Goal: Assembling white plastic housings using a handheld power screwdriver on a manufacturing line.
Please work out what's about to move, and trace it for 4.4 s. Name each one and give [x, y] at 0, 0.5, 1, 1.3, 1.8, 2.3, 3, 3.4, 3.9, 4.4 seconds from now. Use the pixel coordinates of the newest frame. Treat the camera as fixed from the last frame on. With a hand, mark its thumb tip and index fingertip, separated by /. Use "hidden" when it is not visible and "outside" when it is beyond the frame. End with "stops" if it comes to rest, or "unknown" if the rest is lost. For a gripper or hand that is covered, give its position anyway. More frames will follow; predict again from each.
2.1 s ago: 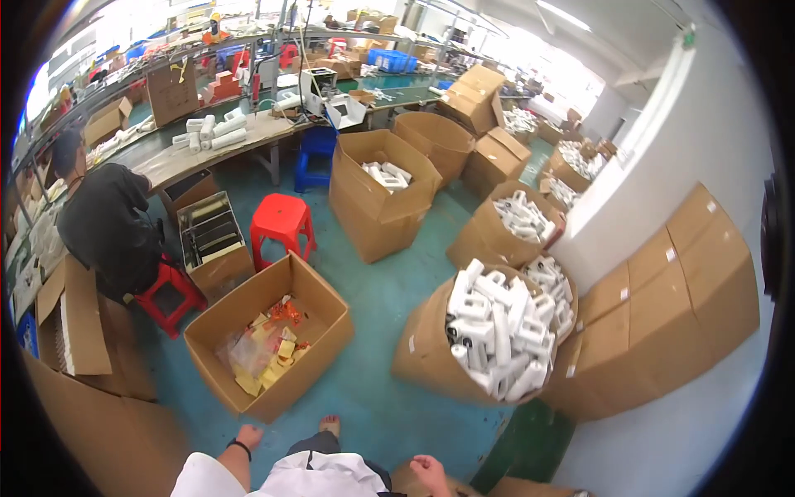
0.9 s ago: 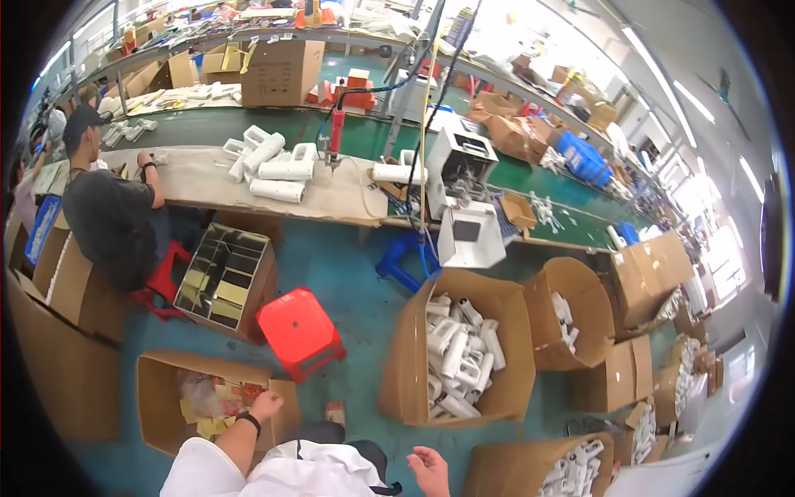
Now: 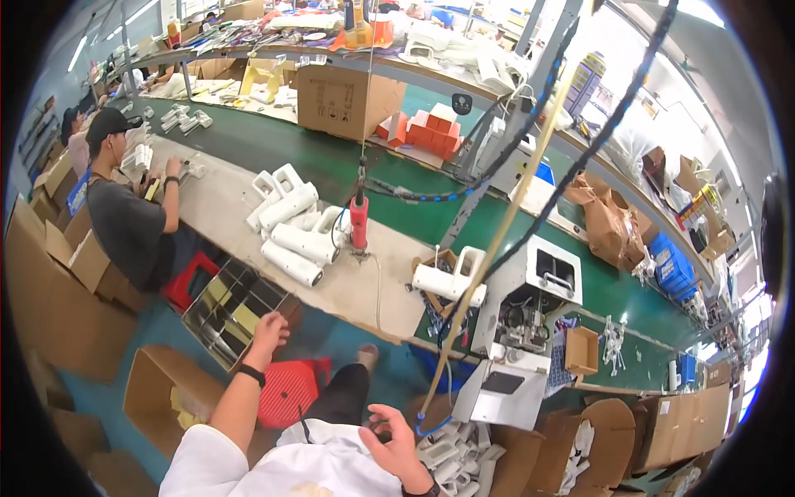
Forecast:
red power screwdriver: [359, 221] [367, 241] [395, 246] [405, 252] [415, 272] [435, 288] [415, 276] [403, 269] [424, 282] [428, 287]
white plastic housing with handle: [311, 239] [311, 240] [309, 245] [302, 246] [257, 283] [235, 292] [231, 201] [297, 305] [359, 300] [357, 290]
left hand: [283, 321]/[282, 318] [282, 244]/[256, 233] [288, 234]/[260, 218] [277, 236]/[252, 228] [229, 269]/[221, 242] [217, 272]/[213, 246] [235, 199]/[233, 176] [328, 284]/[334, 276] [390, 272]/[389, 264] [361, 286]/[363, 262]
right hand: [362, 430]/[372, 409] [356, 275]/[386, 242] [389, 240]/[407, 239] [399, 242]/[404, 242] [403, 262]/[410, 261] [414, 278]/[423, 277] [469, 312]/[468, 291] [409, 269]/[422, 264] [416, 275]/[426, 277] [417, 278]/[427, 278]

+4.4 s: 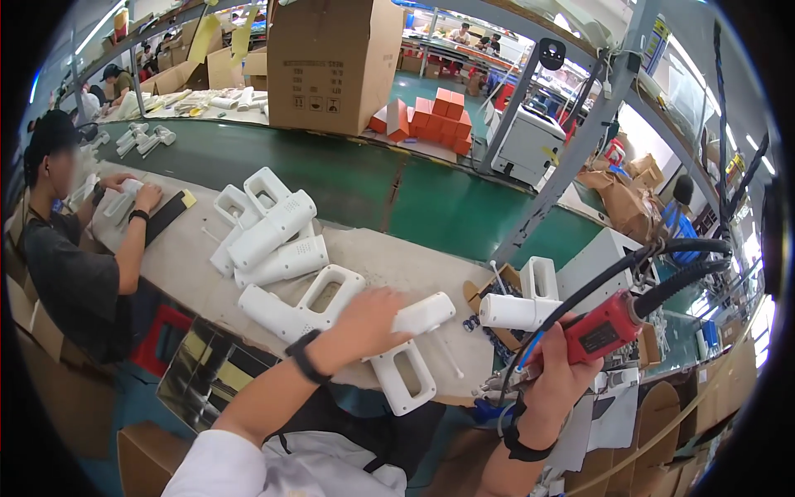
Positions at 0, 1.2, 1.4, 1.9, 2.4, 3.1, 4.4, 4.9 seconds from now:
red power screwdriver: [593, 333] [632, 346] [631, 358] [617, 353] [600, 347] [591, 348] [517, 274] [521, 283]
white plastic housing with handle: [400, 340] [404, 340] [404, 340] [404, 340] [404, 340] [404, 340] [374, 325] [376, 327]
white plastic housing with handle: [297, 309] [414, 269] [451, 281] [393, 244] [373, 247] stops
left hand: [407, 335]/[402, 298] [411, 339]/[453, 304] [430, 342]/[476, 322] [373, 293]/[401, 285] [337, 275]/[352, 274] [347, 266]/[352, 266] [417, 355]/[412, 328] [423, 352]/[415, 323]
right hand: [553, 320]/[562, 315] [594, 337]/[599, 332] [592, 348]/[599, 342] [579, 345]/[587, 339] [560, 337]/[570, 332] [545, 340]/[553, 335] [483, 262]/[487, 263] [485, 268]/[493, 268]

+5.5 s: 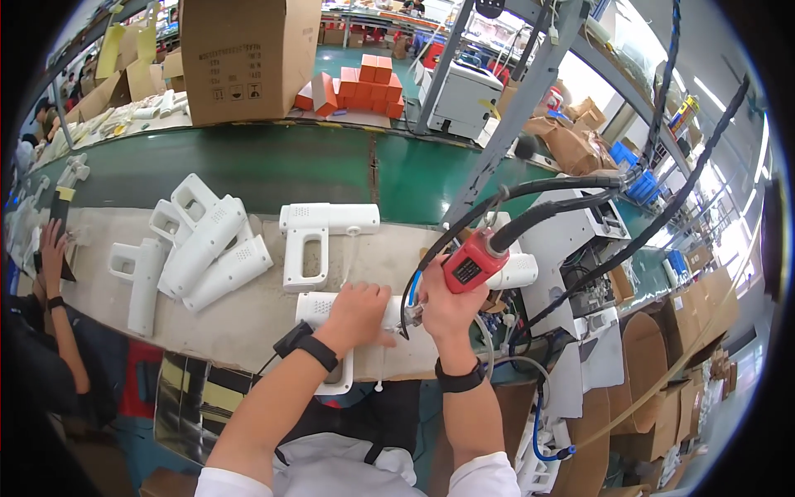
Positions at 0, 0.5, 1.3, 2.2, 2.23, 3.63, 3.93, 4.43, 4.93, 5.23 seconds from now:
red power screwdriver: [470, 265] [460, 225] [473, 233] [443, 230] [431, 223] [374, 246] [420, 242] [396, 251] [513, 306] [476, 305]
white plastic housing with handle: [338, 326] [348, 331] [348, 327] [349, 336] [350, 335] [347, 319] [352, 317] [356, 321] [368, 306] [376, 310]
left hand: [384, 337]/[376, 300] [367, 350]/[348, 301] [369, 342]/[346, 302] [351, 348]/[323, 297] [354, 350]/[327, 296] [365, 344]/[331, 286] [364, 342]/[329, 286] [367, 345]/[330, 290] [369, 337]/[342, 286] [371, 335]/[343, 287]
right hand: [432, 261]/[436, 262] [409, 214]/[413, 217] [409, 228]/[416, 224] [385, 225]/[392, 214] [377, 221]/[383, 211] [334, 246]/[333, 244] [365, 237]/[363, 237] [358, 254]/[361, 253] [458, 293]/[464, 286] [437, 298]/[443, 293]

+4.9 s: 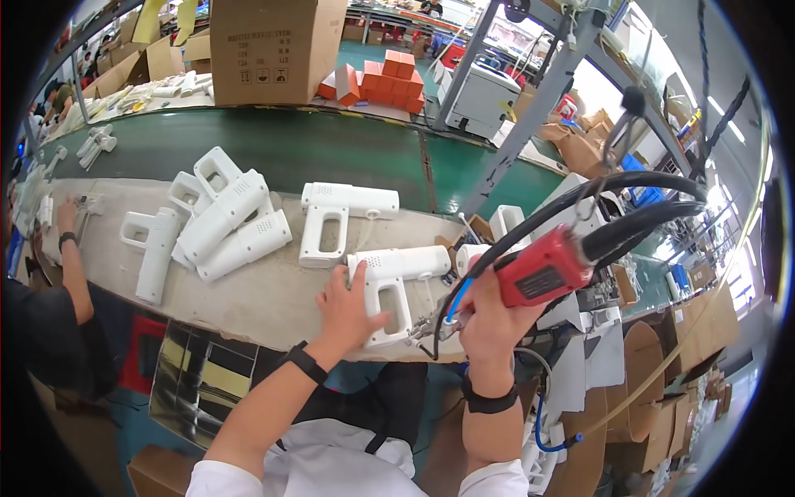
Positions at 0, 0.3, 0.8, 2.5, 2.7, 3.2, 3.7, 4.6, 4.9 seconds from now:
red power screwdriver: [534, 273] [495, 281] [518, 279] [426, 220] [426, 220] [426, 220] [483, 215] [464, 201] [458, 201]
white plastic housing with handle: [390, 280] [393, 282] [387, 281] [505, 490] hidden hidden hidden hidden hidden
white plastic housing with handle: [340, 211] [340, 211] [340, 211] [340, 211] [340, 211] [336, 229] [329, 288] [325, 292] [323, 291]
left hand: [383, 318]/[359, 265] [384, 316]/[361, 266] [380, 316]/[356, 269] [293, 332]/[294, 277] [319, 298]/[317, 251] [345, 279]/[353, 254] [344, 354]/[339, 314] [382, 304]/[367, 274] [381, 303]/[366, 275]
right hand: [484, 259]/[489, 255] [458, 272]/[464, 268] [441, 271]/[445, 274] outside/[536, 495] outside/[539, 494] [428, 374]/[484, 329] [448, 211]/[457, 202] [426, 191]/[430, 192] [421, 194]/[424, 196]

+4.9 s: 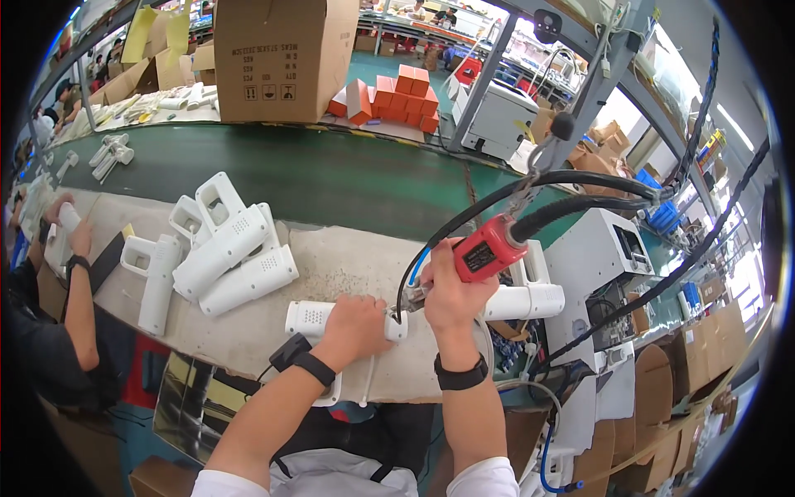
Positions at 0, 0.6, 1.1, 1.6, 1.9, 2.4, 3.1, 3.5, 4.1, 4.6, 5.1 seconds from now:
red power screwdriver: [481, 253] [517, 285] [481, 286] [448, 236] [414, 238] [476, 271] [449, 252] [389, 227] [418, 269] [354, 278] [408, 281]
white plastic housing with handle: [332, 333] [333, 331] [341, 335] [356, 342] [353, 343] [366, 326] [366, 331] [361, 331] [363, 326] [364, 336] [365, 328]
left hand: [392, 343]/[377, 313] [389, 340]/[376, 316] [363, 348]/[352, 301] [362, 359]/[341, 315] [365, 360]/[343, 311] [369, 344]/[348, 305] [349, 346]/[322, 298] [351, 345]/[324, 303] [350, 344]/[323, 298] [357, 363]/[328, 298] [358, 358]/[321, 295]
right hand: [440, 243]/[444, 245] [471, 267]/[478, 260] [441, 274]/[447, 275] [398, 225]/[402, 228] [378, 231]/[381, 236] [425, 254]/[425, 254] [392, 231]/[394, 230] [350, 220]/[350, 220] [357, 250]/[363, 243] [322, 271]/[328, 272] [366, 266]/[370, 266]

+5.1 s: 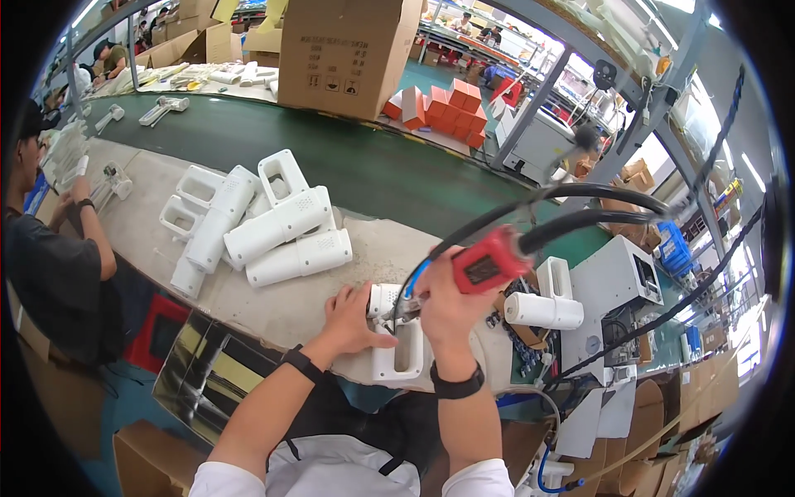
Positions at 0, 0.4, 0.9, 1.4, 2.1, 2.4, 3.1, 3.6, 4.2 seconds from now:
red power screwdriver: [483, 266] [499, 270] [533, 294] [552, 300] [502, 276] [549, 268] [549, 268] [549, 268] [533, 261]
white plastic housing with handle: [401, 318] [402, 314] [409, 285] [405, 285] [398, 284] [360, 318] outside hidden hidden
white plastic housing with handle: [280, 216] [280, 216] [280, 216] [280, 216] [280, 216] [280, 216] [280, 216] [298, 210] [339, 279]
left hand: [393, 345]/[364, 282] [394, 343]/[368, 292] [389, 313]/[367, 267] [389, 313]/[366, 268] [382, 308]/[364, 269] [327, 345]/[300, 289] [213, 234]/[220, 191] [252, 254]/[257, 213] [305, 347]/[304, 316]
right hand: [440, 252]/[444, 252] [458, 256]/[461, 255] [486, 280]/[491, 278] [487, 277]/[496, 271] [449, 268]/[457, 258] [501, 357]/[529, 333] outside outside [495, 260]/[514, 242]

